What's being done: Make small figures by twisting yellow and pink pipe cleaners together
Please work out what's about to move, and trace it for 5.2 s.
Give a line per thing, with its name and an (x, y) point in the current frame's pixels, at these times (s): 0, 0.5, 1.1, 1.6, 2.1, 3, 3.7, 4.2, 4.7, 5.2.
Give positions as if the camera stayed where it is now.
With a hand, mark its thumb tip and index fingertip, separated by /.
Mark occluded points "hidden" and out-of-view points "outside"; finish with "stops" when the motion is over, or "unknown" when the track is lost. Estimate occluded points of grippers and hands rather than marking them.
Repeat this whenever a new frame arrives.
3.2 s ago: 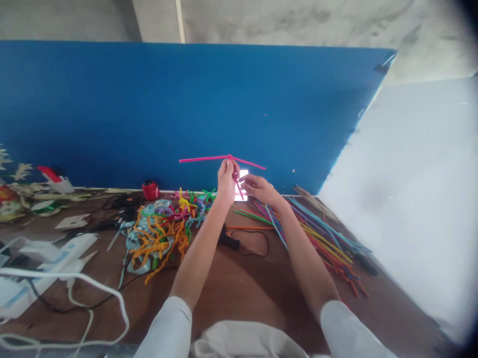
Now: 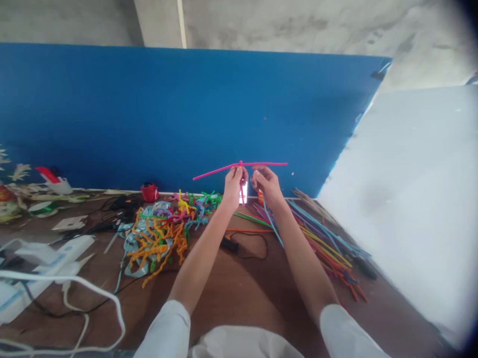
pink pipe cleaner figure: (241, 164) (243, 165) (243, 165) (242, 166) (242, 167) (241, 166) (242, 170) (248, 175) (248, 173) (251, 170)
left hand: (243, 164)/(245, 173) (244, 166)/(247, 174) (243, 167)/(246, 174) (244, 165)/(246, 173) (244, 165)/(246, 174) (241, 164)/(243, 167) (242, 166)/(241, 173) (253, 173)/(252, 182) unknown
right hand: (255, 172)/(254, 170) (274, 160)/(267, 163) (277, 161)/(273, 161) (282, 160)/(271, 165) (274, 162)/(268, 163) (271, 162)/(261, 172) (252, 174)/(253, 170) (253, 172)/(249, 171) (246, 178)/(241, 173) (249, 175)/(242, 173)

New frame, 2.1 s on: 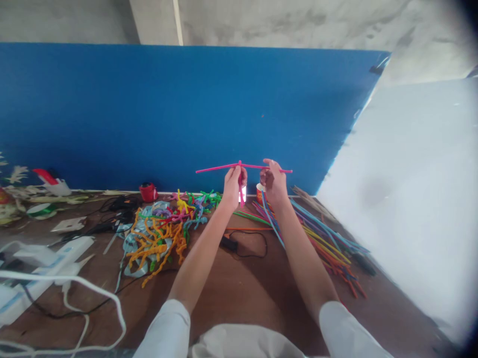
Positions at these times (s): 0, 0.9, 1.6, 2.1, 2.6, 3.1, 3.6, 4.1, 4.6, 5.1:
pink pipe cleaner figure: (240, 165) (239, 164) (240, 168) (246, 173) (246, 172) (249, 168) (252, 167) (255, 167) (258, 167) (260, 168)
left hand: (242, 164)/(244, 172) (239, 163)/(241, 166) (239, 165)/(239, 172) (251, 171)/(250, 180) unknown
right hand: (272, 160)/(266, 161) (269, 160)/(259, 170) (250, 172)/(251, 168) (251, 171)/(247, 170) (244, 177)/(239, 172) (247, 173)/(240, 172) (248, 171)/(246, 175) (253, 169)/(253, 176) (257, 166)/(256, 176) (262, 163)/(257, 173)

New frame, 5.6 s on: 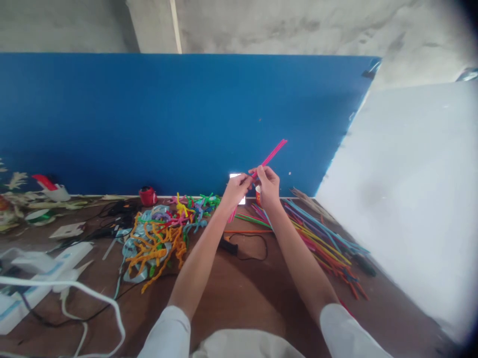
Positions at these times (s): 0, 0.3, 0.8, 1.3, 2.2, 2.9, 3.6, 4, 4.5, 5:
pink pipe cleaner figure: (256, 172) (257, 172) (257, 172) (259, 171) (262, 176) (261, 183) (266, 194) (262, 193) (254, 188) (263, 184)
left hand: (252, 178)/(252, 185) (253, 178)/(254, 188) (252, 179)/(254, 177) (255, 179)/(256, 185) (260, 184)/(257, 190) (260, 184)/(256, 192) (266, 198)/(261, 205) (260, 197)/(255, 204) (250, 188)/(246, 194) (266, 184)/(266, 194)
right hand: (260, 167)/(255, 174) (261, 165)/(257, 175) (259, 167)/(254, 175) (261, 165)/(257, 173) (265, 163)/(261, 170) (268, 164)/(243, 169) (310, 156)/(278, 170) (307, 155)/(276, 166) (313, 160)/(292, 166) (301, 166)/(286, 168)

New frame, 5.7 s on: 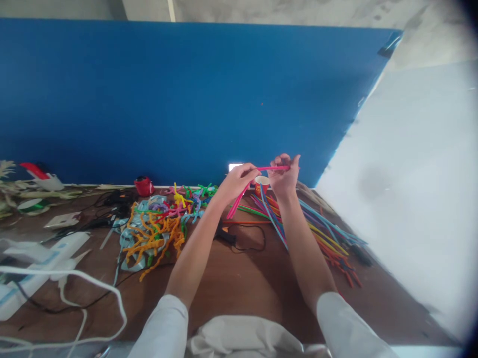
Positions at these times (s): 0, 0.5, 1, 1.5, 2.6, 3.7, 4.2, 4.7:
pink pipe cleaner figure: (258, 169) (253, 173) (250, 176) (244, 169) (251, 164) (260, 164) (259, 168) (256, 167)
left hand: (258, 171)/(259, 178) (247, 179)/(251, 180) (244, 180)/(249, 177) (233, 169)/(235, 166) (238, 161)/(237, 166) (237, 171)/(237, 171) (247, 178)/(250, 176) (252, 170)/(256, 173)
right hand: (300, 150)/(284, 158) (254, 162)/(254, 170) (261, 156)/(252, 168) (255, 158)/(246, 170) (267, 151)/(250, 166) (265, 158)/(264, 160) (262, 162)/(263, 164) (269, 155)/(273, 157)

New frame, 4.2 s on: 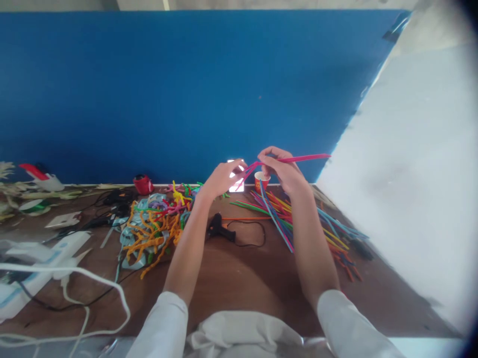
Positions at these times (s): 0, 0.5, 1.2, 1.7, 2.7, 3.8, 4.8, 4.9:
pink pipe cleaner figure: (256, 164) (253, 163) (255, 166) (246, 159) (250, 163) (246, 168) stops
left hand: (245, 174)/(248, 172) (250, 166)/(254, 169) (252, 172)/(252, 166) (241, 174)/(244, 168) (248, 157)/(249, 167) (245, 172)/(247, 173) stops
right hand: (259, 157)/(261, 160) (267, 151)/(271, 152) (276, 148)/(276, 153) (272, 150)/(269, 149) (281, 156)/(290, 142) (245, 164)/(246, 170) (244, 174)/(244, 175) (244, 175)/(242, 173)

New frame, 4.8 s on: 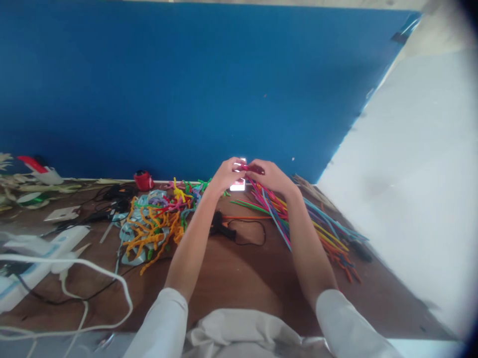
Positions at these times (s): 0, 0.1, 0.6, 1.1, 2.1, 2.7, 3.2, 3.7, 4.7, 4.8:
pink pipe cleaner figure: (249, 168) (249, 169) (245, 166) (247, 163) (248, 157) (248, 153) (247, 155) (249, 159) (249, 153) (249, 154)
left hand: (246, 173)/(247, 165) (245, 172)/(246, 165) (242, 174)/(250, 168) (244, 174)/(254, 160) (250, 165)/(246, 142) (246, 160)/(237, 149) (245, 156)/(237, 150) (251, 164)/(255, 164) (248, 155)/(248, 155) (249, 157)/(250, 157)
right hand: (247, 172)/(247, 174) (247, 173)/(246, 172) (253, 169)/(248, 175) (256, 165)/(248, 167) (263, 160)/(256, 165) (264, 158)/(257, 163) (263, 159)/(254, 160) (264, 159)/(254, 160) (257, 159)/(253, 166) (256, 160)/(253, 167)

